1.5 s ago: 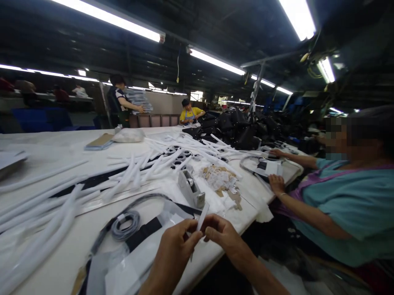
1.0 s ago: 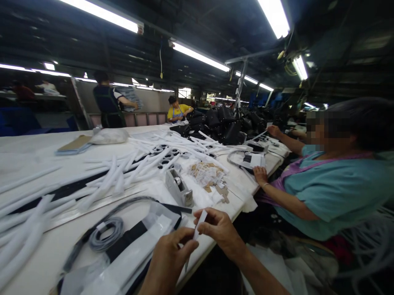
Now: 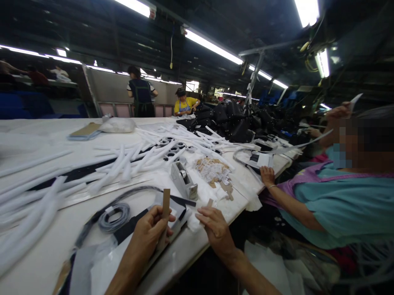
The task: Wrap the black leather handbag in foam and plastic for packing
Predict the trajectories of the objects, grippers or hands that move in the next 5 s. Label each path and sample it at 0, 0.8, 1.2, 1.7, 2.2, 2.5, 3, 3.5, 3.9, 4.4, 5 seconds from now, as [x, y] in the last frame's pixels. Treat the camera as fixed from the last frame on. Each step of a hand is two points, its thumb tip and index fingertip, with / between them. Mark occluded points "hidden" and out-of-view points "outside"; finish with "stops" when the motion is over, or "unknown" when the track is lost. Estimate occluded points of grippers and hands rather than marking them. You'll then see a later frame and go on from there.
black handbag wrapped in foam, with coiled strap: [126, 250] [126, 250] [138, 249] [139, 250] [135, 246] [128, 233] [127, 236] [134, 237] [137, 236] [138, 235] [123, 243]
brown cardboard strip: [164, 215] [144, 216] [126, 214] [121, 216] [114, 223] [110, 218] [104, 212] [99, 206] [106, 208] [107, 211] [94, 216]
brown cardboard strip: [207, 208] [150, 247] stops
left hand: [173, 216]/[170, 214] [132, 215]/[136, 204] [98, 220]/[97, 207] [102, 220]/[105, 213] [97, 221]/[102, 213] [98, 218]/[101, 210] [97, 214]/[96, 213] [107, 204]/[107, 207] [110, 206]/[107, 211] [109, 206]/[108, 210] [89, 210]/[91, 213]
right hand: [203, 223]/[194, 217] [145, 215]/[133, 219] [118, 217]/[115, 220] [118, 220]/[115, 223] [117, 222]/[112, 227] [102, 217]/[96, 220] [101, 215]/[98, 222] [105, 215]/[91, 219] [110, 212]/[107, 216] [106, 214]/[109, 209] [98, 224]/[100, 213]

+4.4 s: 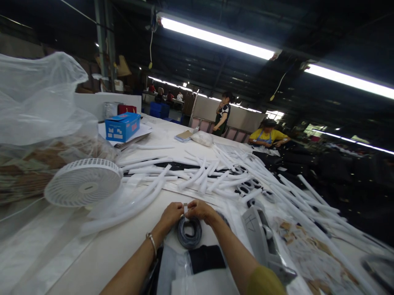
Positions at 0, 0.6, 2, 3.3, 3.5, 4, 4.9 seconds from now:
black handbag wrapped in foam, with coiled strap: [202, 264] [204, 271] outside outside outside outside [204, 293]
brown cardboard strip: [186, 211] [188, 217] [191, 238] [182, 224] [182, 224] hidden hidden
left hand: [189, 208]/[186, 210] [189, 210]/[186, 211] [190, 247]/[189, 246] [182, 235]/[189, 228] [181, 233]/[188, 220] [180, 238]/[188, 219] [183, 228]/[184, 224]
right hand: [185, 215]/[188, 211] [189, 227]/[192, 217] [186, 259]/[187, 266] [183, 239]/[180, 246] [183, 238]/[179, 245] [186, 231]/[184, 240] [180, 228]/[182, 230]

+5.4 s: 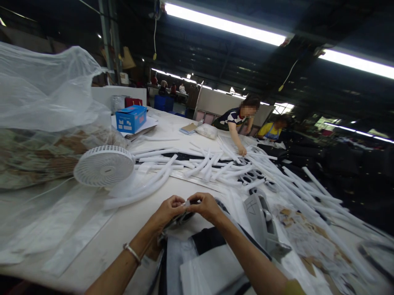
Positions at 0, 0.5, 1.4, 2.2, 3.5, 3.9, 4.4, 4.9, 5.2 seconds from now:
black handbag wrapped in foam, with coiled strap: [206, 254] [206, 254] [206, 255] [207, 255] [207, 256] [207, 258] [209, 252] [214, 249] [213, 252]
brown cardboard strip: [187, 204] [189, 206] [187, 207] hidden [181, 205] [183, 205] [178, 201] [181, 197] [181, 198]
left hand: [187, 207]/[184, 205] [188, 213]/[185, 209] [186, 210]/[182, 211] [186, 212]/[184, 207] [184, 209]/[184, 206] [187, 210]/[185, 206] [181, 201]/[179, 203] [183, 197]/[181, 202] [183, 198]/[181, 202]
right hand: [187, 209]/[187, 203] [188, 211]/[190, 204] [186, 198]/[187, 207] [187, 206]/[184, 208] [185, 213]/[182, 210] [189, 209]/[184, 212] [226, 203]/[222, 196] unknown

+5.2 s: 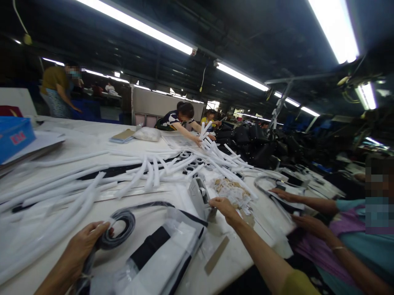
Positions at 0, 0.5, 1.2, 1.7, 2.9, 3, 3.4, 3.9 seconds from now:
black handbag wrapped in foam, with coiled strap: [159, 256] [156, 259] [155, 265] [157, 267] [158, 271] [158, 271] [159, 270] [161, 250]
brown cardboard strip: [110, 223] [102, 226] [99, 229] [104, 230] [104, 234] [104, 235] hidden hidden
piece of clear tape: [208, 202] [217, 221] [103, 227] [105, 229] [107, 237] [106, 238] hidden hidden
left hand: [111, 222]/[110, 228] [110, 223]/[108, 229] [108, 226]/[104, 230] [106, 232]/[103, 232] [99, 234]/[101, 238] [98, 234]/[100, 239] [105, 234]/[108, 231] [103, 245]/[104, 225]
right hand: [209, 202]/[210, 205] [222, 222]/[223, 226] [101, 226]/[106, 232] [107, 229]/[115, 235] [112, 236]/[116, 228] [111, 235]/[115, 226] [110, 236]/[108, 235] [142, 208]/[140, 188]

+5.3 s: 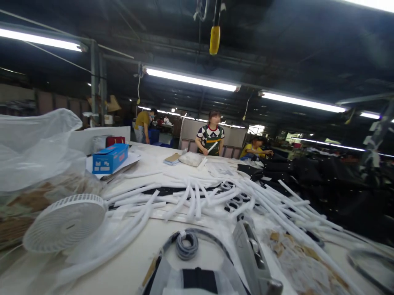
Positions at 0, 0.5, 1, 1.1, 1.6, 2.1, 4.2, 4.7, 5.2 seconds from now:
black handbag wrapped in foam, with coiled strap: [197, 277] [196, 224] [190, 162] [191, 164] [193, 170] stops

